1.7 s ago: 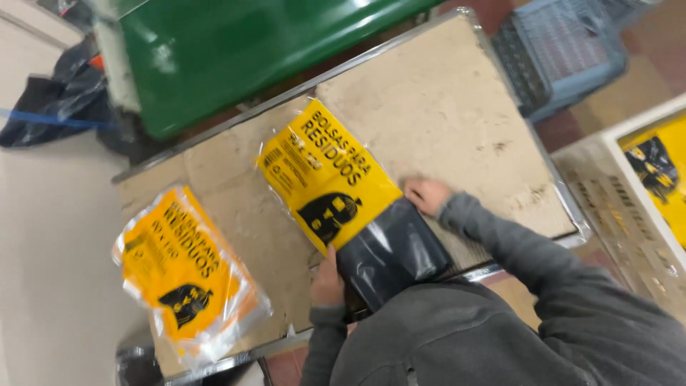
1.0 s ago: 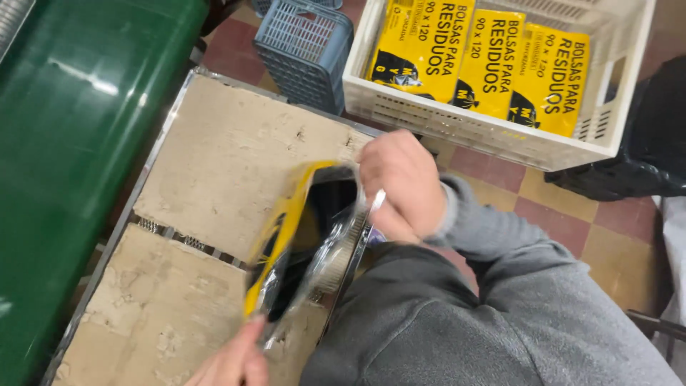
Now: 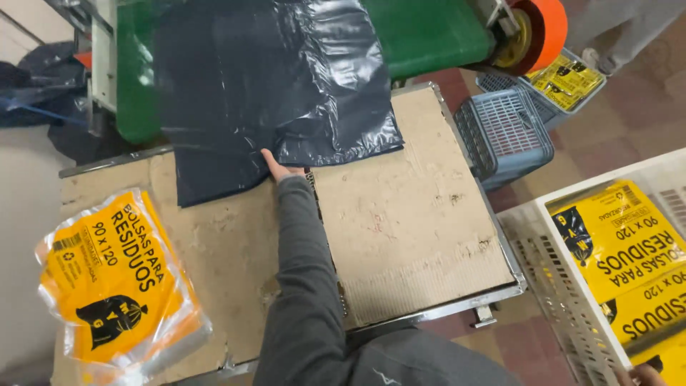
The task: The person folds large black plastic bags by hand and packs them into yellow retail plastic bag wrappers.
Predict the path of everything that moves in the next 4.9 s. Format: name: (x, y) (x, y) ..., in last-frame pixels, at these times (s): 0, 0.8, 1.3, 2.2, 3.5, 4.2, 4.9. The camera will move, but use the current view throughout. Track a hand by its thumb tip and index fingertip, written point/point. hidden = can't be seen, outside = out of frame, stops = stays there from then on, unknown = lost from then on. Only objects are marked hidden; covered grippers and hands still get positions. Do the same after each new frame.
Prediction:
black plastic garbage bag: (277, 86) (289, 199) (301, 156) (311, 189) (338, 213) (309, 213) (328, 201)
left hand: (261, 151)/(282, 143) (127, 267)/(123, 259) (187, 249)/(158, 251) (322, 168)/(309, 142) (221, 176)/(218, 168) (209, 284)/(211, 269) (285, 208)/(267, 186)

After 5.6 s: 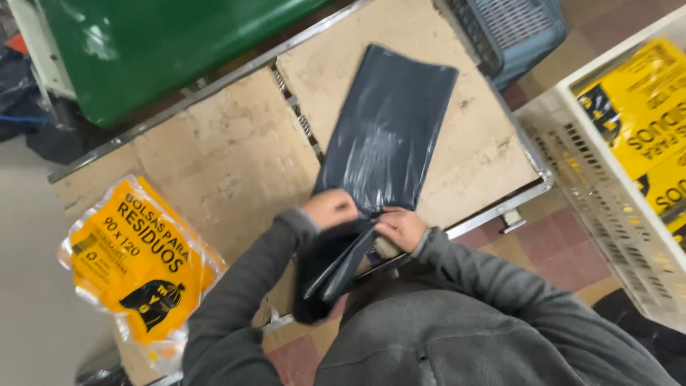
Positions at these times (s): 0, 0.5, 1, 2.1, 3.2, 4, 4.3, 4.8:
black plastic garbage bag: (375, 177) (403, 134) (419, 134) (364, 236) (396, 192) (308, 226) (320, 229) (321, 219)
yellow printed retail wrapper: (137, 263) (137, 263) (137, 263) (144, 260) (240, 163) (225, 149) stops
left hand: (350, 214)/(346, 216) (345, 167)/(337, 171) (399, 103)/(390, 97) (170, 288)/(168, 289) (289, 188)/(277, 176) (234, 217)/(230, 221) (246, 224)/(241, 228) (253, 228)/(249, 228)
right hand: (379, 228)/(378, 223) (423, 199)/(416, 193) (462, 131)/(493, 80) (394, 216)/(393, 209) (439, 181)/(435, 180) (280, 249)/(251, 229) (293, 159)/(295, 152) (311, 142)/(316, 140)

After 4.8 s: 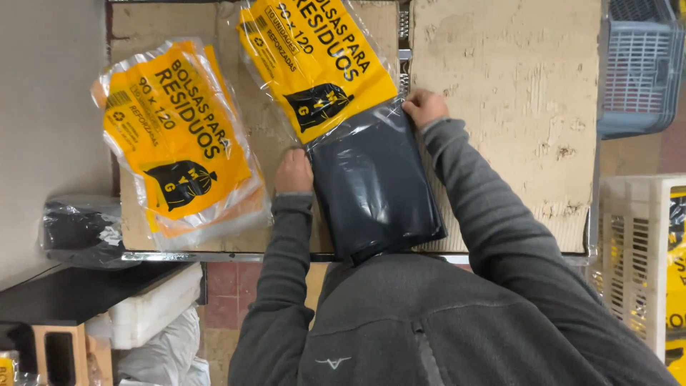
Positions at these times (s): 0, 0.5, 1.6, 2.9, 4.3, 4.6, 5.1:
black plastic garbage bag: (375, 184) (393, 226) outside hidden hidden hidden hidden
yellow printed retail wrapper: (316, 66) (379, 137) outside hidden hidden hidden hidden
black plastic garbage bag: hidden hidden hidden outside (404, 108) (414, 120) (405, 104)
left hand: (307, 159)/(303, 157) (341, 241)/(338, 237) (405, 174)/(405, 177) (341, 45)/(348, 27) (276, 227)/(266, 236) (340, 171)/(323, 159) (404, 79)/(399, 53)
right hand: (406, 105)/(411, 106) (447, 211)/(448, 207) outside (515, 161)/(531, 148) (541, 203)/(552, 204) (545, 160)/(571, 150) outside

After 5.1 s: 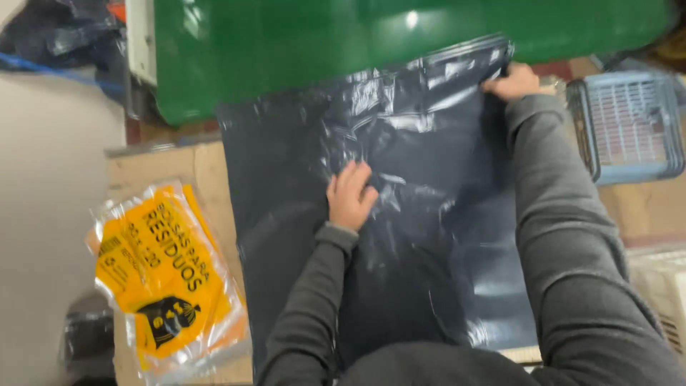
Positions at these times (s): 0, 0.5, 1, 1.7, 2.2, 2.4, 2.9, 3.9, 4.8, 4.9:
yellow printed retail wrapper: (329, 189) (329, 189) (329, 189) (329, 189) (329, 189) (329, 189) (329, 189) (329, 189) (323, 272) (317, 236)
black plastic garbage bag: (381, 209) (392, 250) (396, 252) (427, 259) (428, 274) (429, 269) (438, 260) (507, 275) (521, 295) (518, 300)
left hand: (371, 194)/(363, 170) (231, 204)/(257, 202) (263, 202)/(245, 192) (294, 196)/(287, 166) (281, 321)/(288, 309) (314, 343)/(319, 322) (382, 310)/(357, 263) (430, 274)/(421, 261) (330, 322)/(319, 282) (333, 278)/(315, 244)
right hand: (482, 87)/(499, 73) (531, 201)/(531, 193) (497, 162)/(498, 143) (590, 167)/(599, 162) (585, 302)/(584, 292) (557, 318)/(560, 298) (490, 250)/(511, 222) (509, 329)/(491, 317) (574, 290)/(572, 280) (574, 300)/(572, 290)

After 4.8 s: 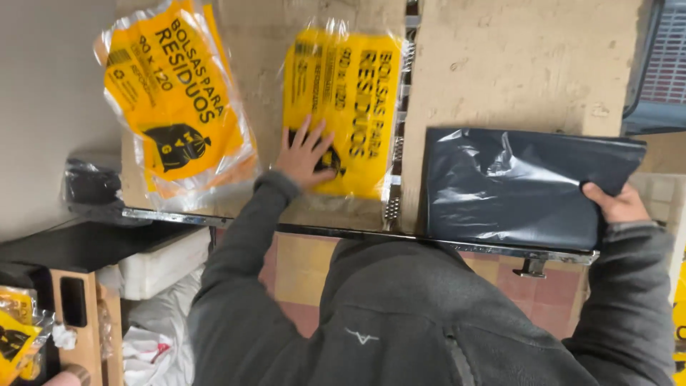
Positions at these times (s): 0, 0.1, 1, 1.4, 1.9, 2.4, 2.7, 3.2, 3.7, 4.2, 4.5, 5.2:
yellow printed retail wrapper: (341, 113) (339, 82) (328, 41) (319, 44) (295, 36) (303, 28) (356, 118) (564, 344) outside outside outside hidden
black plastic garbage bag: (525, 190) (520, 195) (425, 184) (423, 179) (383, 156) (355, 168) (372, 211) (464, 271) outside hidden hidden hidden
left hand: (335, 176)/(331, 134) (344, 137)/(333, 96) (344, 110)/(344, 105) (328, 114)/(324, 103) (301, 123)/(295, 117) (287, 129)/(285, 109) (313, 208)/(324, 186) unknown
right hand: (582, 186)/(582, 178) (578, 197)/(579, 189) (479, 199)/(479, 188) (479, 193)/(478, 188) (402, 218)/(393, 214) (396, 86)/(401, 88) (424, 196)/(424, 195) (411, 302)/(440, 254) outside outside (513, 147)/(518, 142) (437, 117)/(446, 116)

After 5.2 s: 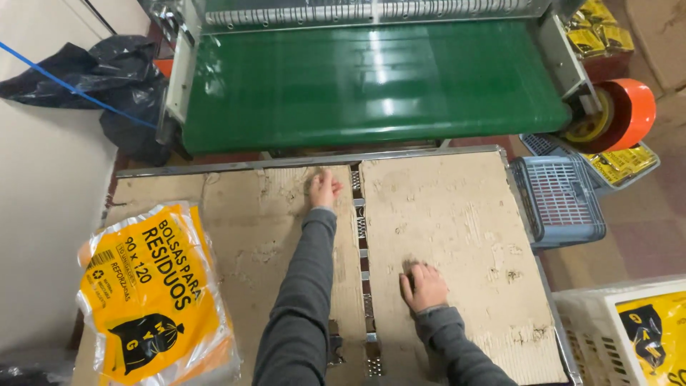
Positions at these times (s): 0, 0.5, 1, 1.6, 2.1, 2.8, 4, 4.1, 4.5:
black plastic garbage bag: hidden (326, 34) (340, 109) (332, 263) (360, 294) (347, 153) (399, 241) (396, 240) (389, 233)
left hand: (327, 168)/(330, 173) (320, 162)/(326, 167) (297, 172)/(316, 169) outside unknown
right hand: (403, 275)/(410, 274) (397, 272)/(404, 272) (430, 265)/(433, 261) (490, 253)/(513, 238) (484, 266)/(490, 246) (484, 181)/(495, 164) (518, 328)/(519, 314) (521, 327)/(519, 313) (500, 217)/(499, 208)

